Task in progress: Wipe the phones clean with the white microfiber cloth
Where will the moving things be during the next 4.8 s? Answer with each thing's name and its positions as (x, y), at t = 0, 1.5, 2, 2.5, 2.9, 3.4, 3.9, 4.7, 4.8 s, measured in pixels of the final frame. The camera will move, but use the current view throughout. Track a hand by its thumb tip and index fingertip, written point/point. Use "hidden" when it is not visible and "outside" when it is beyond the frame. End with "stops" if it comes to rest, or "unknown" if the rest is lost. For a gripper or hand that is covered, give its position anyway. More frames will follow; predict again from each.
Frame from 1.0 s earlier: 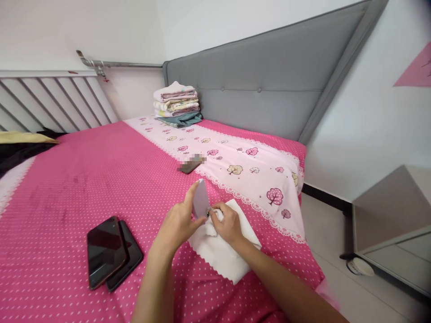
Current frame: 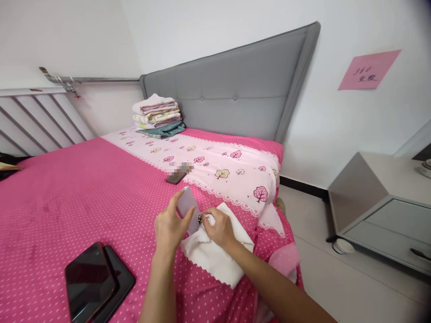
lavender smartphone: (188, 211) (158, 189) (157, 198) (153, 203) (156, 204) (159, 204) (163, 200) (165, 195) (164, 194)
white microfiber cloth: (217, 252) (218, 230) (199, 203) (161, 159) (164, 174) (168, 177) (161, 173) stops
left hand: (194, 207)/(182, 191) (153, 179)/(161, 176) (143, 193)/(154, 189) (131, 202)/(148, 194) (135, 207)/(152, 193) (144, 202)/(155, 192) (150, 195)/(166, 187) (161, 190)/(169, 185) (165, 189)/(168, 184)
right hand: (207, 217)/(204, 216) (205, 218)/(201, 217) (196, 184)/(195, 186) (157, 160)/(156, 160) (159, 190)/(157, 189) (152, 201)/(152, 203) (154, 186)/(151, 187) (158, 178)/(157, 178) (159, 177)/(158, 178)

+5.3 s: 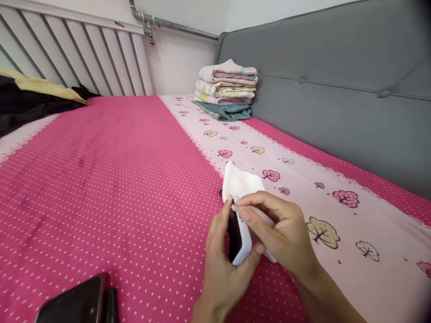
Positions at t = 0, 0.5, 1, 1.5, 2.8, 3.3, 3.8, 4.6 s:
lavender smartphone: (239, 237) (239, 231) (238, 228) (230, 227) (236, 224) (228, 222) (231, 225) (238, 227)
white microfiber cloth: (245, 188) (260, 184) (271, 180) (270, 177) (264, 184) (258, 193) (260, 211) (257, 202)
left hand: (256, 244)/(229, 201) (260, 244)/(231, 202) (264, 233)/(235, 201) (256, 230)/(227, 203) (263, 230)/(231, 200) (254, 227)/(224, 201) (257, 230)/(227, 201) (259, 236)/(232, 201)
right hand: (243, 211)/(238, 207) (248, 222)/(245, 221) (249, 204)/(245, 201) (246, 200)/(238, 189) (255, 194)/(235, 188) (236, 198)/(223, 188) (253, 191)/(243, 183) (249, 192)/(237, 187)

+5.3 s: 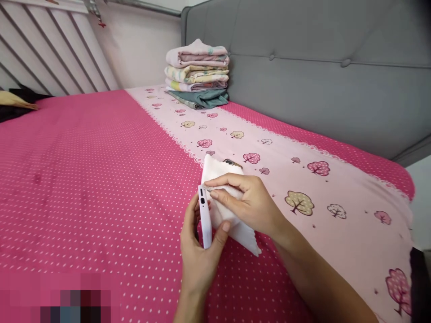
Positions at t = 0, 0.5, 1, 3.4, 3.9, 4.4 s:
lavender smartphone: (205, 217) (200, 219) (194, 221) hidden hidden (198, 212)
white microfiber cloth: (226, 199) (217, 200) (203, 202) (247, 179) (248, 175) (252, 189)
left hand: (226, 219)/(202, 195) (227, 235)/(199, 196) (221, 260)/(196, 196) unknown
right hand: (214, 193)/(204, 185) (207, 205)/(194, 201) (204, 229)/(189, 227) (215, 209)/(206, 160) (222, 209)/(205, 159) (215, 203)/(208, 157)

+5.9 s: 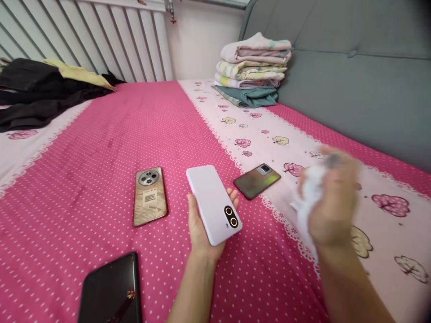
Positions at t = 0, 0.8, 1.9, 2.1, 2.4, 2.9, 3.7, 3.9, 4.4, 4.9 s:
lavender smartphone: (214, 204) (214, 204) (208, 204) (209, 204) (209, 204) (211, 205) (211, 206) (209, 205) (206, 204) (204, 204)
white microfiber cloth: (312, 202) (288, 208) (293, 204) (294, 207) stops
left hand: (193, 194)/(220, 185) (192, 195)/(226, 185) (183, 198)/(219, 182) (183, 199)/(222, 182) (183, 199)/(224, 184) (186, 200)/(229, 186) (186, 200)/(229, 186) (183, 200)/(224, 184) (180, 201)/(218, 182) (182, 198)/(214, 180)
right hand: (310, 176)/(297, 159) (242, 207)/(228, 203) (257, 220)/(251, 224) (249, 221)/(250, 229) (247, 218)/(250, 227) (246, 213)/(250, 220) (247, 216)/(255, 223) (248, 220)/(257, 227) (248, 227)/(255, 232) (239, 235)/(244, 242)

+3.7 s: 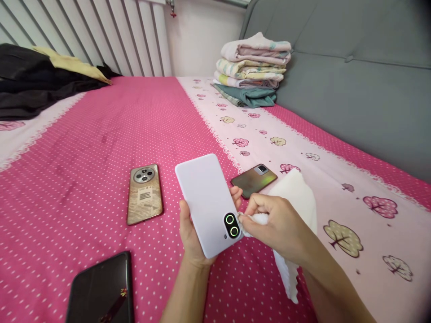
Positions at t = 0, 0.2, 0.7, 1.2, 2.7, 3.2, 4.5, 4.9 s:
lavender smartphone: (209, 205) (207, 205) (203, 204) (202, 203) (243, 219) (240, 217) (245, 225) (239, 223)
white microfiber cloth: (291, 208) (292, 208) (291, 208) (290, 211) (281, 215) (290, 206) (283, 225) (287, 210)
left hand: (183, 200)/(228, 186) (180, 200)/(223, 184) (177, 200)/(216, 181) (178, 198)/(212, 179) (263, 231)/(260, 200) (261, 228)/(255, 218) (254, 236)/(259, 226) (243, 227)/(250, 214)
right hand: (245, 216)/(253, 224) (246, 221)/(254, 228) (245, 228)/(253, 232) (237, 236)/(241, 243) (255, 194)/(251, 190) (241, 211)/(234, 210) (260, 189)/(257, 184) (244, 208)/(235, 208)

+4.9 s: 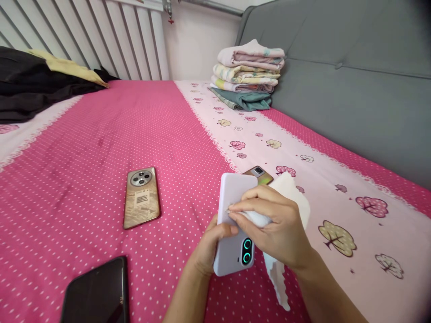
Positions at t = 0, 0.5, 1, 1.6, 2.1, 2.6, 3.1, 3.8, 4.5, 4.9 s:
lavender smartphone: (235, 224) (238, 227) (230, 221) (226, 218) (238, 226) (233, 223) (223, 217) (225, 218) (221, 214) (219, 213)
white microfiber cloth: (279, 211) (278, 228) (272, 219) (280, 210) (281, 230) (278, 227) (282, 216) (276, 229) (282, 214) (282, 214)
left hand: (238, 228)/(246, 216) (243, 237)/(259, 217) (230, 223)/(243, 211) (225, 217)/(238, 209) (239, 233)/(258, 213) (228, 222)/(248, 217) (213, 208)/(231, 202) (209, 203)/(230, 198) (200, 196)/(239, 197) (196, 196)/(237, 196)
right hand: (239, 210)/(230, 209) (259, 189)/(257, 186) (242, 199)/(239, 191) (240, 208)/(231, 205) (266, 187)/(262, 180) (256, 193)/(249, 187) (243, 215)/(234, 214) (248, 199)/(240, 197) (224, 238)/(217, 244) (225, 255)/(218, 263)

